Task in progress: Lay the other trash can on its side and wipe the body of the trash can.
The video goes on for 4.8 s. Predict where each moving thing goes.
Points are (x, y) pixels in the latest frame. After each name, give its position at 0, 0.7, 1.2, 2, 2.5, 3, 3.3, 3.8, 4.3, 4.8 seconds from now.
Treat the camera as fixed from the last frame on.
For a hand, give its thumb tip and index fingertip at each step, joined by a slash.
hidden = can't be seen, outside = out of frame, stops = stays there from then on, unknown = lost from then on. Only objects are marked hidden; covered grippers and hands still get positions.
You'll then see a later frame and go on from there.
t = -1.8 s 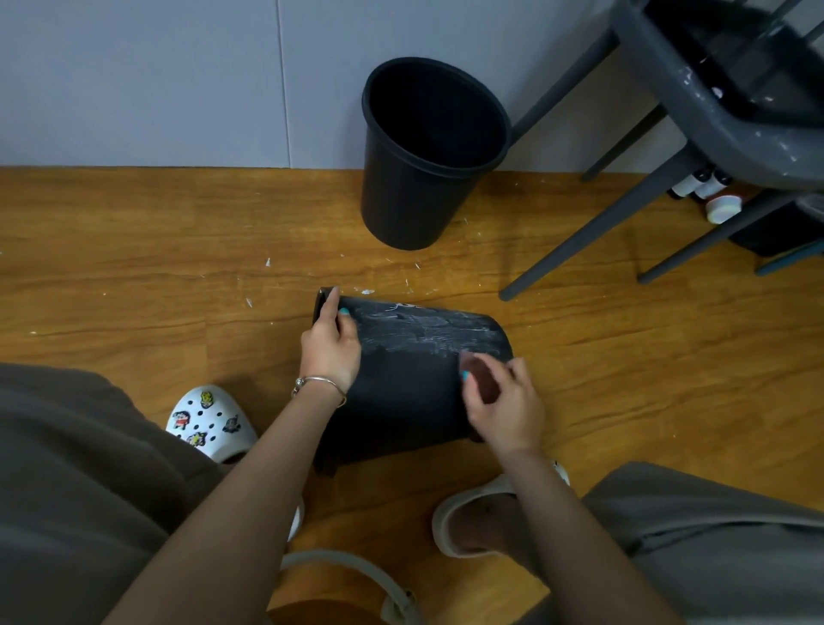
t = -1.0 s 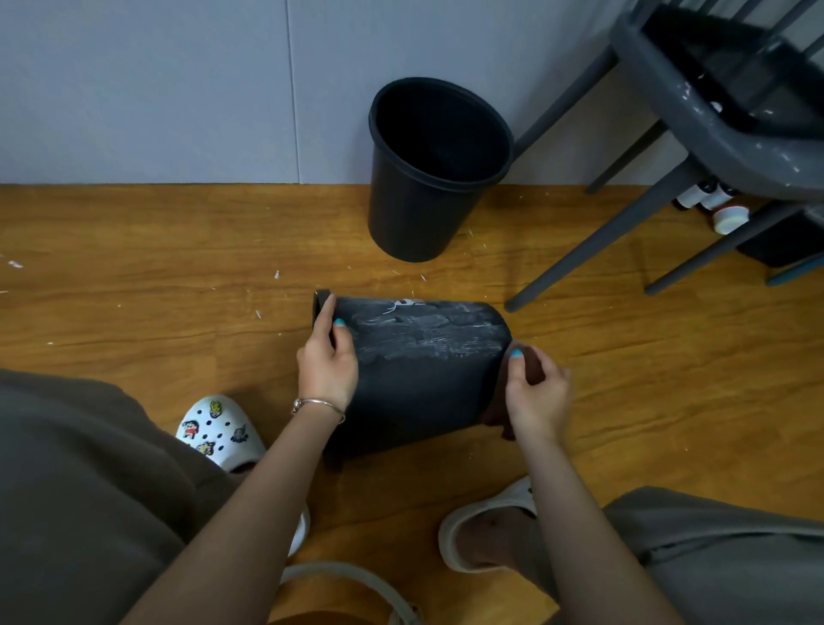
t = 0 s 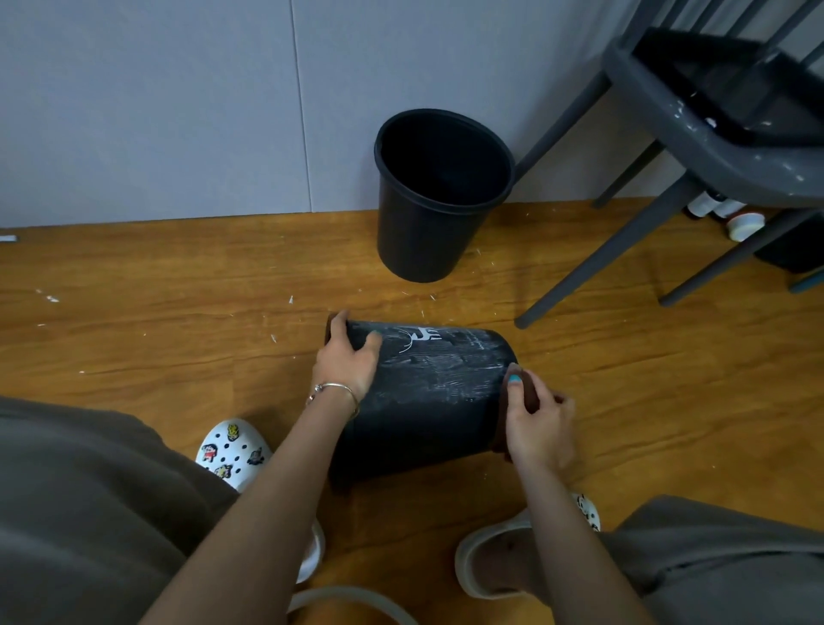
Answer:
brown cloth: (519, 399) (493, 392) (510, 391) (485, 382) (448, 397) (500, 379) (500, 369) (518, 361) (491, 378) (434, 390)
left hand: (372, 327)/(347, 306) (345, 332)/(341, 309) (350, 331)/(344, 309) (346, 330)/(338, 308) (341, 329)/(335, 307) (344, 321)/(337, 301) (342, 319)/(335, 301) (343, 324)/(335, 304) (342, 323)/(335, 303) (338, 330)/(335, 306)
right hand: (517, 378)/(526, 371) (483, 377)/(492, 375) (503, 363)/(509, 367) (482, 353)/(491, 360) (442, 376)/(454, 376) (489, 357)/(499, 361) (489, 355)/(497, 350) (513, 345)/(526, 342) (480, 364)/(490, 358) (424, 383)/(433, 374)

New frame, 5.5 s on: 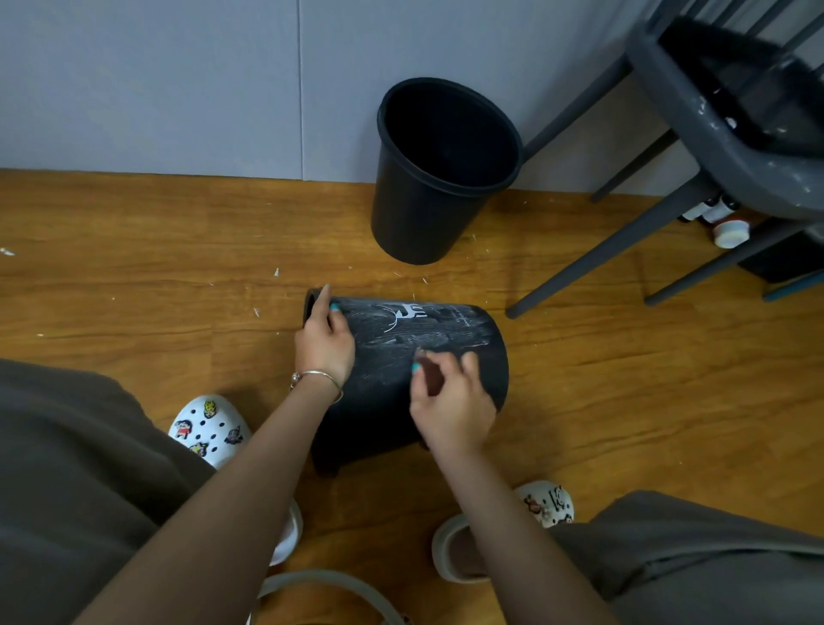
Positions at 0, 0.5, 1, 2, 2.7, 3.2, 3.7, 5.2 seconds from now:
black trash can with white deer print: (404, 376) (405, 377) (404, 379) (403, 376) (401, 366) (396, 364) (397, 363) (391, 344)
brown cloth: (431, 379) (474, 369) (457, 368) (372, 374) (366, 355) (355, 357) (356, 365) (362, 321)
left hand: (333, 308)/(327, 281) (336, 306)/(326, 282) (338, 314)/(331, 284) (334, 310)/(328, 282) (332, 312)/(321, 286) (325, 312)/(316, 287) (324, 312)/(316, 287) (337, 348)/(326, 321)
right hand: (420, 366)/(432, 360) (467, 373)/(499, 345) (459, 365)/(478, 340) (364, 386)/(388, 349) (354, 362)/(374, 322) (341, 360)/(350, 324) (341, 366)/(347, 335) (347, 306)/(357, 287)

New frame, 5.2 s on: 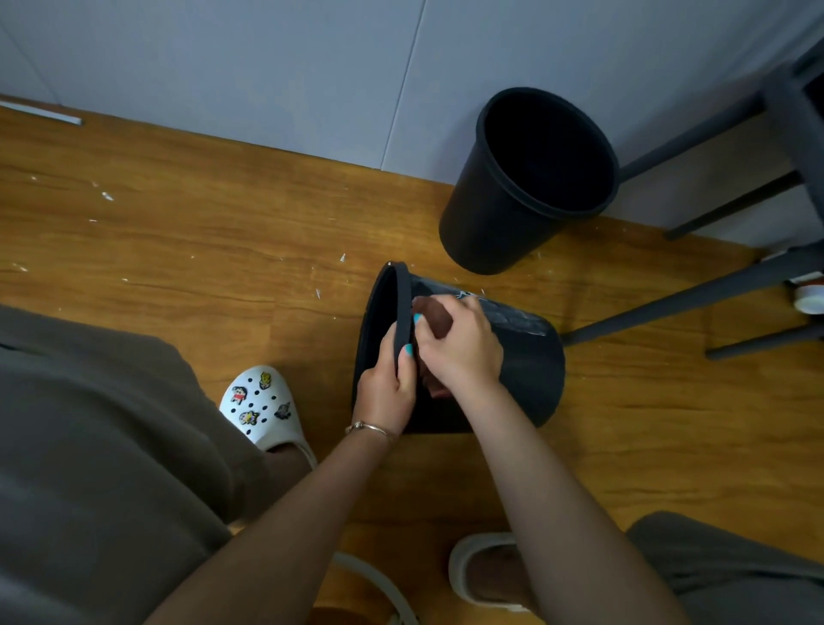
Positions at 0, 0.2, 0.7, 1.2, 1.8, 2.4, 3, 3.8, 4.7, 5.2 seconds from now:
black trash can with white deer print: (457, 357) (457, 360) (464, 381) (466, 396) (468, 410) (473, 414) (472, 414) (470, 418) stops
brown cloth: (433, 329) (429, 307) (440, 383) (434, 356) (447, 392) (480, 395) (464, 404) (488, 420) (546, 422) (520, 411)
left hand: (404, 350)/(396, 320) (403, 362)/(396, 331) (412, 275)/(407, 269) (400, 289)/(419, 289) (425, 320)/(416, 304) (423, 324)/(419, 302) (419, 321)/(419, 300) (420, 320)/(418, 300) (421, 329)/(420, 307) (422, 327)/(421, 305)
right hand: (421, 311)/(433, 293) (422, 290)/(436, 275) (421, 376)/(430, 349) (422, 342)/(433, 326) (436, 377)/(446, 353) (475, 386)/(494, 370) (455, 398)/(466, 375) (482, 411)/(492, 391) (548, 412)/(565, 404) (514, 401)/(531, 392)

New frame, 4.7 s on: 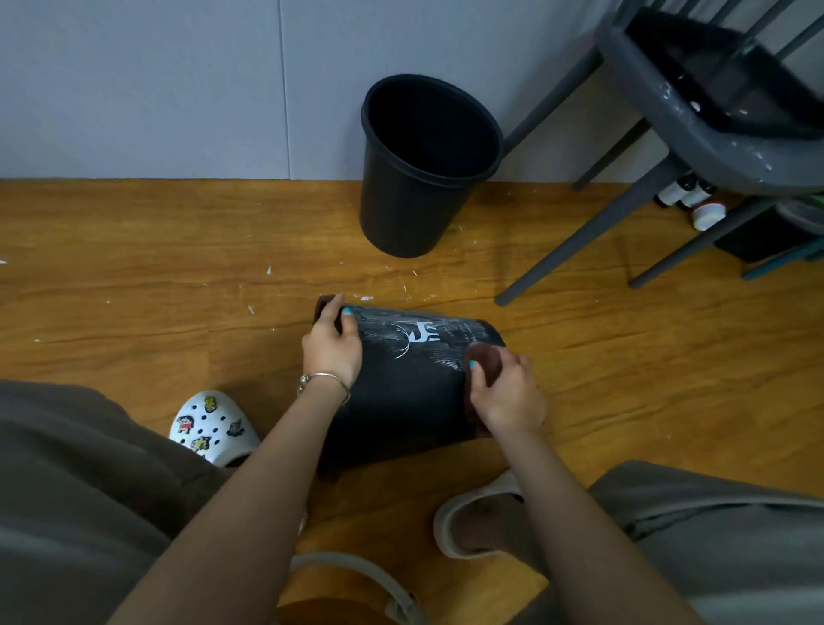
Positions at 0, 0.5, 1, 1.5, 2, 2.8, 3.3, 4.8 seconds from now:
brown cloth: (482, 370) (455, 366) (424, 381) (507, 359) (479, 347) (454, 351) (416, 364) (494, 371)
left hand: (343, 312)/(340, 292) (343, 309)/(340, 290) (341, 319)/(340, 298) (347, 318)/(338, 293) (344, 306)/(334, 296) (333, 313)/(332, 296) (331, 314)/(331, 297) (327, 328)/(323, 297)
right hand: (480, 360)/(495, 351) (446, 358)/(462, 347) (417, 377)/(428, 358) (507, 342)/(522, 320) (469, 341)/(489, 343) (439, 351)/(465, 344) (400, 367)/(430, 349) (497, 339)/(507, 347)

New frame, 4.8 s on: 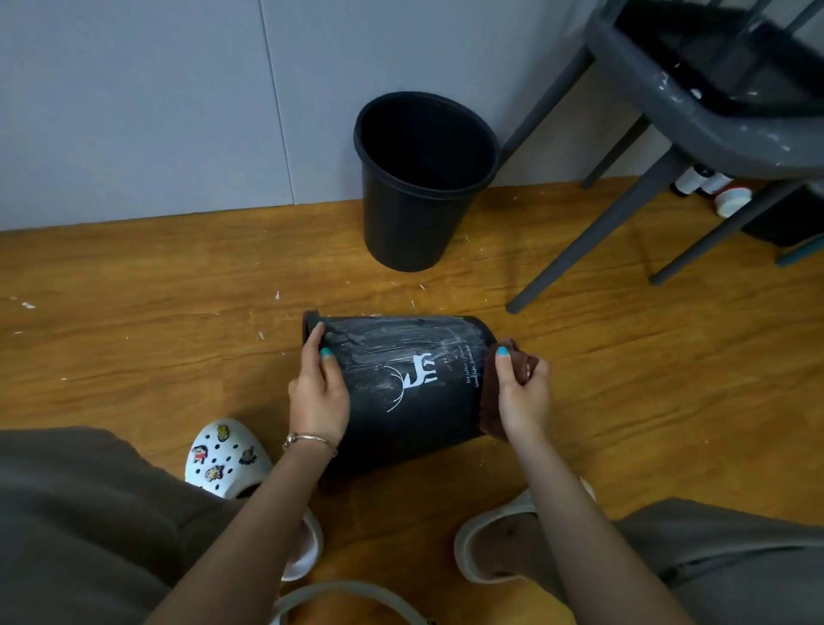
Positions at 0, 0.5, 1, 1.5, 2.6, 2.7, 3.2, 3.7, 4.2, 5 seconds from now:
black trash can with white deer print: (404, 392) (402, 397) (401, 398) (404, 398) (407, 397) (409, 395) (405, 396) (405, 394) (401, 395) (390, 383)
brown cloth: (503, 385) (501, 380) (475, 352) (475, 361) (436, 375) (439, 373) (453, 368) (447, 366) (439, 368) (337, 360)
left hand: (326, 354)/(321, 322) (324, 314)/(313, 305) (313, 321)/(311, 309) (312, 326)/(314, 313) (311, 331)/(310, 319) (311, 328)/(311, 317) (311, 329)/(314, 318) (310, 331)/(312, 316) (308, 332)/(313, 318) (309, 339)/(318, 315)
right hand: (503, 353)/(515, 359) (494, 364)/(518, 357) (466, 356)/(484, 344) (469, 365)/(483, 347) (426, 381)/(446, 364) (427, 383)/(444, 361) (443, 378)/(465, 355) (436, 370)/(460, 353) (423, 375)/(451, 368) (330, 360)/(346, 346)

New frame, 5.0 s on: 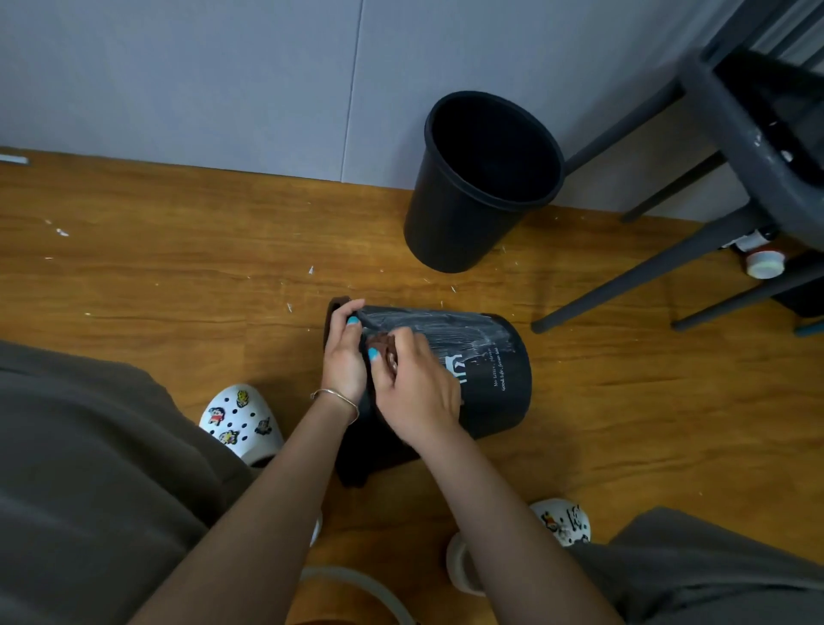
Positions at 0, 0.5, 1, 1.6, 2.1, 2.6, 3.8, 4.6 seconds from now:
black trash can with white deer print: (427, 384) (425, 384) (425, 384) (425, 387) (425, 386) (424, 384) (432, 405) (440, 407)
brown cloth: (382, 352) (387, 379) (392, 400) (391, 388) (395, 403) (395, 415) (405, 382) (440, 377)
left hand: (355, 324)/(368, 302) (355, 324)/(362, 297) (354, 326)/(353, 294) (355, 327)/(344, 293) (353, 326)/(343, 294) (352, 323)/(346, 290) (368, 321)/(372, 310) (367, 335)/(371, 314)
right hand: (377, 350)/(392, 339) (376, 388)/(394, 368) (374, 417)/(396, 392) (380, 398)/(388, 366) (383, 414)/(380, 385) (393, 434)/(381, 395) (389, 382)/(408, 358) (426, 389)/(444, 365)

